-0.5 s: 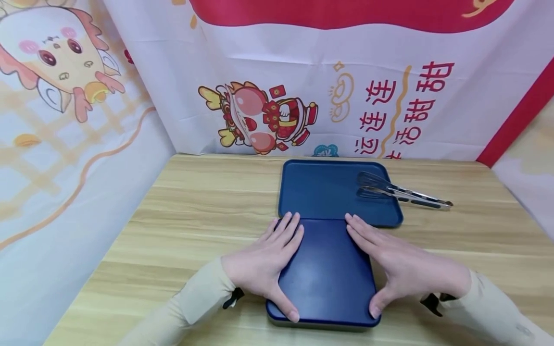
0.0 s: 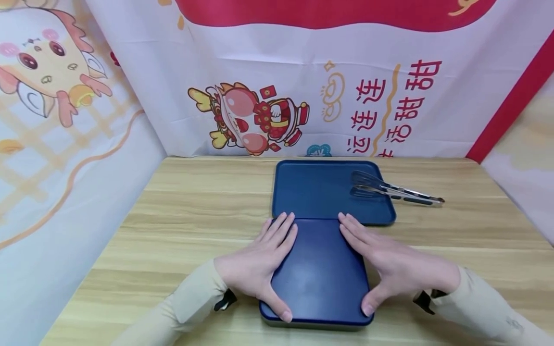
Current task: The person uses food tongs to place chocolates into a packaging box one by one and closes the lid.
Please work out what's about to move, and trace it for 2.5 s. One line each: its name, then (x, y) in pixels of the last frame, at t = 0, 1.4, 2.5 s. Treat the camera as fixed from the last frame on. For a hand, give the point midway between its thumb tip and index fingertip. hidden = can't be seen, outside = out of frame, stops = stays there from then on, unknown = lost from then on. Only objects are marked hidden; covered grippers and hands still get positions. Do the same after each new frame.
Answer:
left hand: (290, 266) (293, 231) unknown

